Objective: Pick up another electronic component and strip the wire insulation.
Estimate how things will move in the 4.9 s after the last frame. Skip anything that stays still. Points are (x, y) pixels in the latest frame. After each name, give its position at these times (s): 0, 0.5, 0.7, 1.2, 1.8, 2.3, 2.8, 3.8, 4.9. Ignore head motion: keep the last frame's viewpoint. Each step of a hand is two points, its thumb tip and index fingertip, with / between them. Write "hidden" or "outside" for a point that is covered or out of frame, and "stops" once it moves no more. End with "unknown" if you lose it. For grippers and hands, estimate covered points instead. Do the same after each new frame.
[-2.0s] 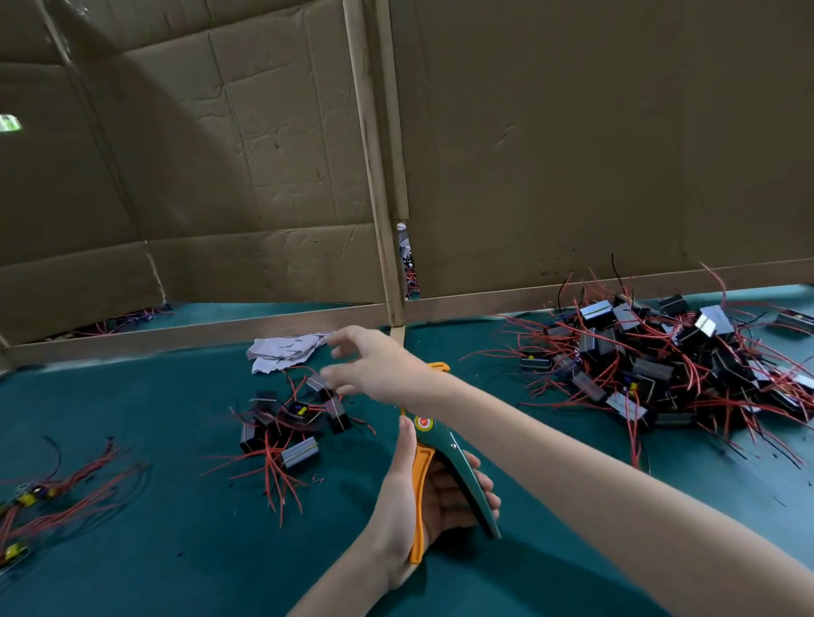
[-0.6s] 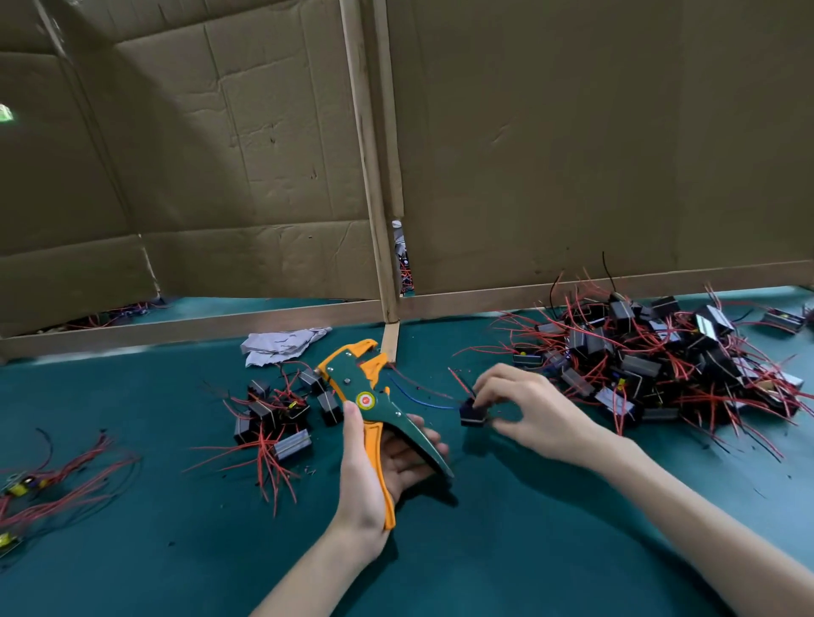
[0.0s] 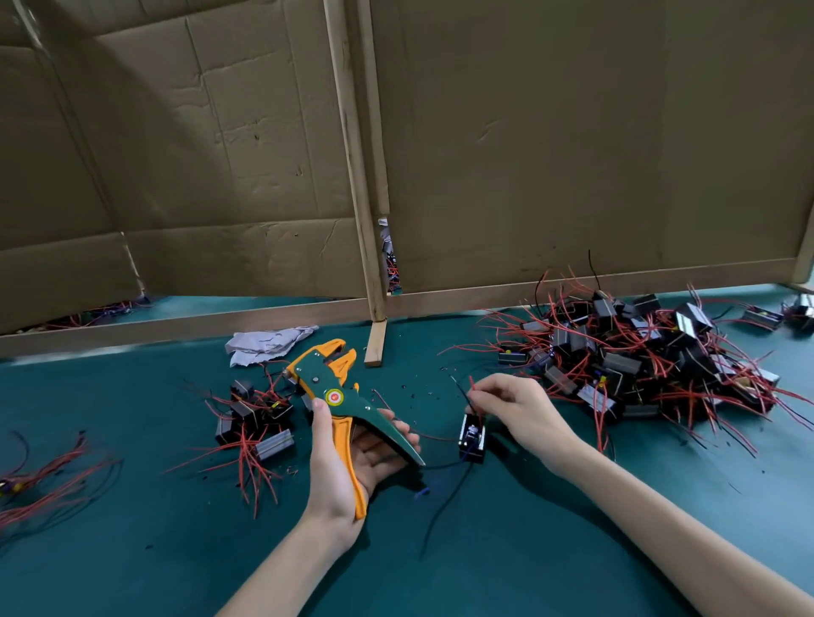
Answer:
green and orange wire stripper: (340, 405) (320, 406) (313, 406) (403, 423) (419, 441) (410, 432) (408, 430) (404, 425) (398, 423)
black component with blue and brown leads: (472, 435) (508, 422) (519, 412) (512, 420) (529, 423) (524, 421) (532, 442) (518, 441) (332, 414)
left hand: (327, 396)/(397, 419) (307, 395)/(378, 412) (300, 394)/(373, 407) (380, 406)/(449, 469) (418, 377)/(460, 458) (391, 404)/(464, 474) unknown
right hand: (472, 396)/(468, 403) (493, 387)/(482, 383) (502, 375)/(483, 387) (489, 379)/(501, 409) (489, 386)/(509, 415) (489, 377)/(500, 411) (499, 396)/(532, 425) (481, 399)/(500, 421) (558, 386)/(564, 358)

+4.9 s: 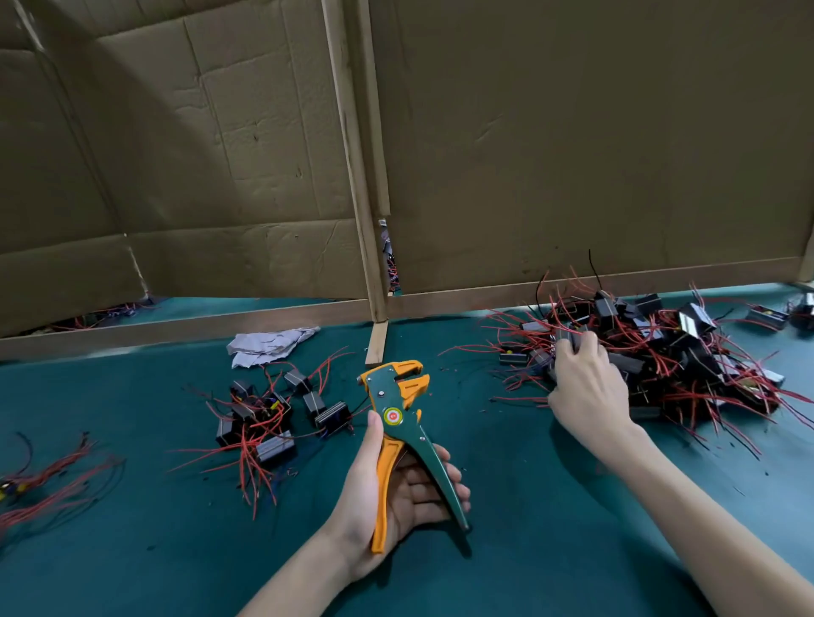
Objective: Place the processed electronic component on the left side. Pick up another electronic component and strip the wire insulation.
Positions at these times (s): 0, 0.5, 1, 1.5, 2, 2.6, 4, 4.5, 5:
green and orange wire stripper: (397, 425) (394, 425) (363, 414) (341, 408) (369, 414) (414, 439) (394, 432) (398, 433) (403, 434)
black component with red leads: hidden (543, 366) (476, 451) (482, 459) (485, 437) (497, 453) (513, 439) stops
left hand: (378, 410)/(452, 464) (374, 408)/(450, 461) (348, 402)/(423, 441) (328, 398)/(398, 424) (354, 399)/(428, 446) (406, 435)/(448, 427) (373, 412)/(449, 482) unknown
right hand: (558, 387)/(565, 359) (532, 360)/(544, 359) (509, 433)/(485, 444) (453, 422)/(457, 430) (466, 394)/(463, 392) (472, 399)/(482, 416) (479, 381)/(485, 384) (474, 379)/(472, 386) (468, 388)/(475, 399)

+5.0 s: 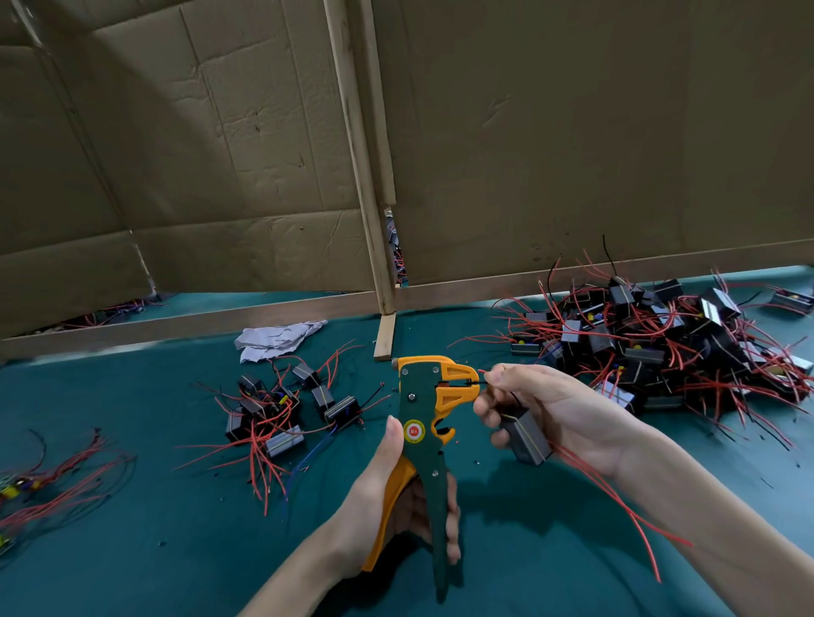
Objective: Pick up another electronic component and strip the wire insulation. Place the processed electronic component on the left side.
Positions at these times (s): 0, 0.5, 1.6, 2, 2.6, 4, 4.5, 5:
green and orange wire stripper: (415, 428) (420, 429) (404, 417) (398, 415) (394, 415) (397, 416) (406, 421) (415, 427)
black component with red leads: (527, 436) (527, 428) (261, 388) stops
black component with red leads: hidden hidden hidden hidden (505, 433) (521, 434) (542, 447) (539, 451)
right hand: (482, 379)/(489, 391) (485, 373)/(501, 390) (555, 378)/(562, 374) (584, 383)/(584, 388) (498, 396)/(509, 417) (488, 404)/(501, 424) (508, 393)/(531, 409) (499, 399)/(522, 414)

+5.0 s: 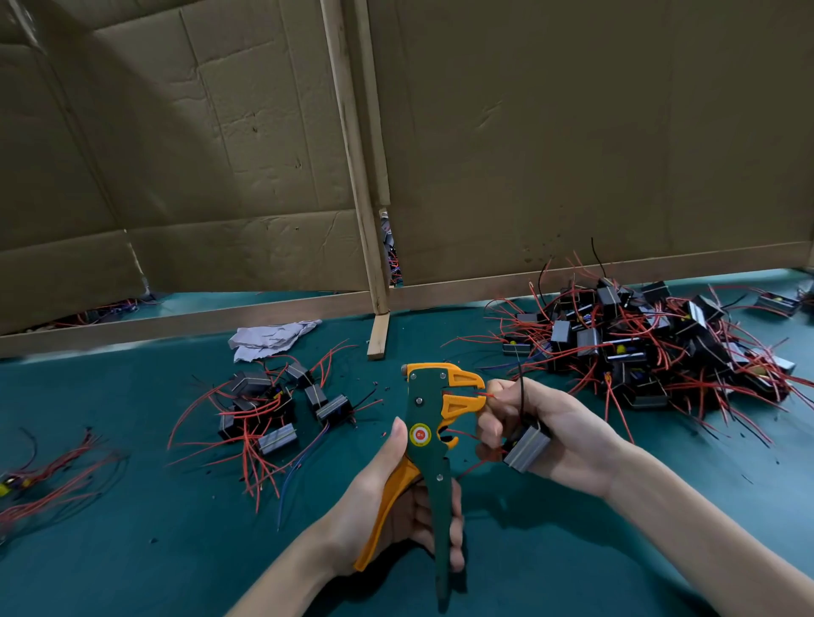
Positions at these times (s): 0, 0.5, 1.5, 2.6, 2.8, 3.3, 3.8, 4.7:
green and orange wire stripper: (406, 424) (415, 430) hidden (421, 438) (423, 437) (392, 415) stops
black component with red leads: (527, 448) (531, 431) (521, 425) (523, 434) (522, 432) (432, 363) (289, 411) (294, 411)
right hand: (488, 397)/(511, 411) (491, 373)/(499, 406) (497, 376)/(507, 394) (491, 376)/(507, 401) (492, 375)/(501, 397) (383, 311)/(381, 347) (259, 391)/(280, 381) (538, 309)/(519, 301)

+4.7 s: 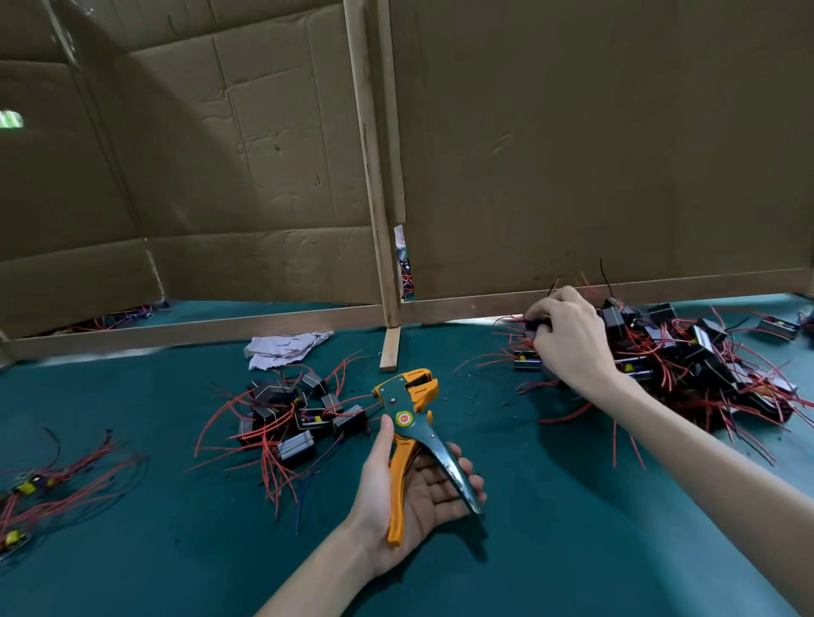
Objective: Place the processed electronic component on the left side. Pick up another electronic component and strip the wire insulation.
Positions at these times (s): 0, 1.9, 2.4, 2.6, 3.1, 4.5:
green and orange wire stripper: (408, 426) (434, 443) (424, 439) (419, 431) hidden (414, 429)
black component with blue and brown leads: (539, 326) (525, 467) (520, 471) (517, 470) (522, 467) (325, 381)
left hand: (392, 407)/(462, 457) (446, 392)/(472, 425) (407, 426)/(451, 515) (403, 414)/(476, 478) unknown
right hand: (550, 327)/(532, 319) (506, 397)/(522, 413) (498, 393)/(508, 412) (492, 386)/(494, 412) (492, 390)/(500, 409) (303, 307)/(301, 324)

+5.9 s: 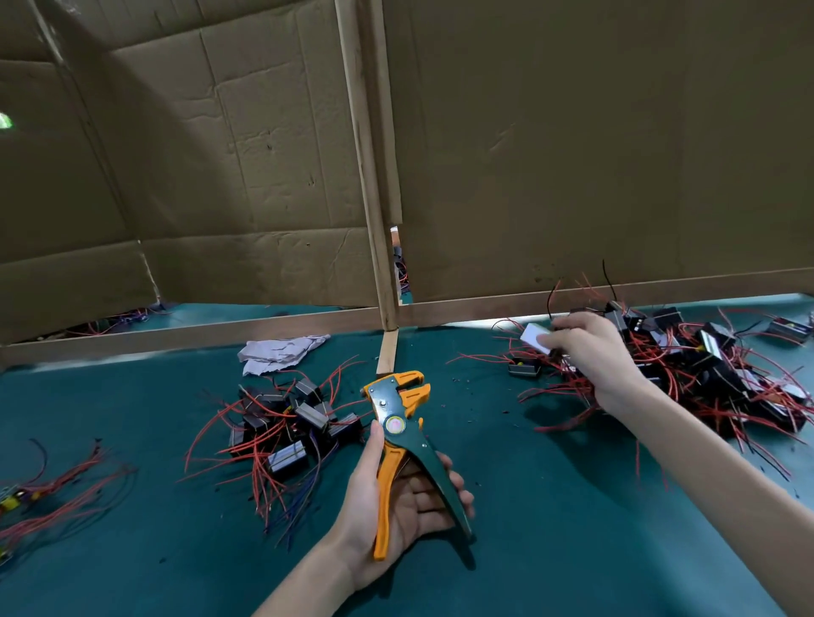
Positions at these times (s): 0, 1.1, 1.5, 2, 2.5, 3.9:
green and orange wire stripper: (399, 434) (374, 431) (379, 433) (389, 434) (390, 435) (450, 467)
black component with red leads: (537, 337) (509, 462) (520, 468) (533, 467) (524, 486) (527, 427)
left hand: (383, 413)/(454, 471) (357, 417)/(434, 456) (361, 420)/(437, 457) (372, 422)/(445, 467) (374, 421)/(448, 468) (440, 451)/(498, 505)
right hand: (539, 340)/(545, 331) (536, 449)/(504, 456) (487, 437)/(491, 443) (491, 420)/(488, 437) (490, 449)/(501, 450) (538, 380)/(522, 381)

